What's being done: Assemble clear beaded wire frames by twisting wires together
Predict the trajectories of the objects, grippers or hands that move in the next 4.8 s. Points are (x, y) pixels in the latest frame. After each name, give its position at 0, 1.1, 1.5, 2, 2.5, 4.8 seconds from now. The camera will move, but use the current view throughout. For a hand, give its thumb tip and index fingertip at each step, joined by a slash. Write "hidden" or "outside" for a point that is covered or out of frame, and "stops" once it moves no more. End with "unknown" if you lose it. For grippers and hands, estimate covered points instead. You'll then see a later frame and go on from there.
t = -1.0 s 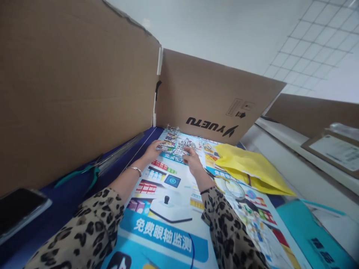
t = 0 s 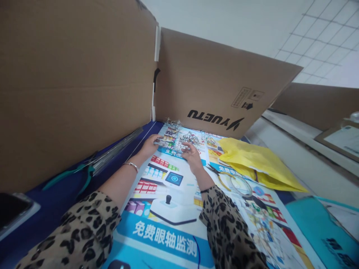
right hand: (182, 154)/(183, 144) (181, 154)/(181, 145) (183, 151)/(184, 144) (177, 155)/(174, 154) (177, 156)/(174, 149) unknown

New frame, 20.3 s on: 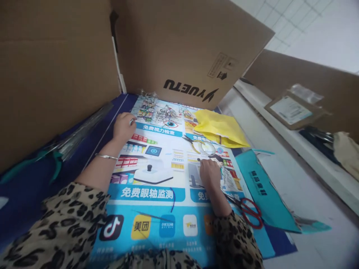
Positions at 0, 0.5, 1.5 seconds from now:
thin wire piece with dark wrapping: (133, 121) (153, 139) (169, 180)
left hand: (133, 121)/(136, 120) (154, 142)/(158, 140) (166, 184)/(169, 182)
right hand: (203, 163)/(201, 164) (202, 164)/(201, 163) (170, 184)/(169, 182)

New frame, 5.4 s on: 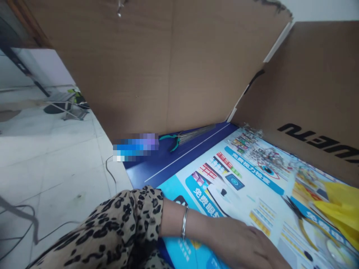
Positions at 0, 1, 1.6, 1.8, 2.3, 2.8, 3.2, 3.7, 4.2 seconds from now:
thin wire piece with dark wrapping: hidden (251, 227) (249, 234) (247, 233) (248, 233) (248, 233) (246, 233) (249, 233) (247, 230)
left hand: outside (251, 229)/(250, 228) (253, 230)/(250, 228) (253, 231)/(249, 227) (252, 228)/(247, 223) (252, 230)/(249, 227) (253, 230)/(249, 225) (252, 230)/(248, 224) (255, 230)/(249, 223)
right hand: (253, 243)/(244, 225) (250, 231)/(247, 224) (254, 249)/(248, 237) (254, 250)/(247, 237) (257, 250)/(248, 236) (256, 249)/(247, 235) (257, 249)/(248, 235) (256, 248)/(247, 234) (254, 244)/(247, 233)

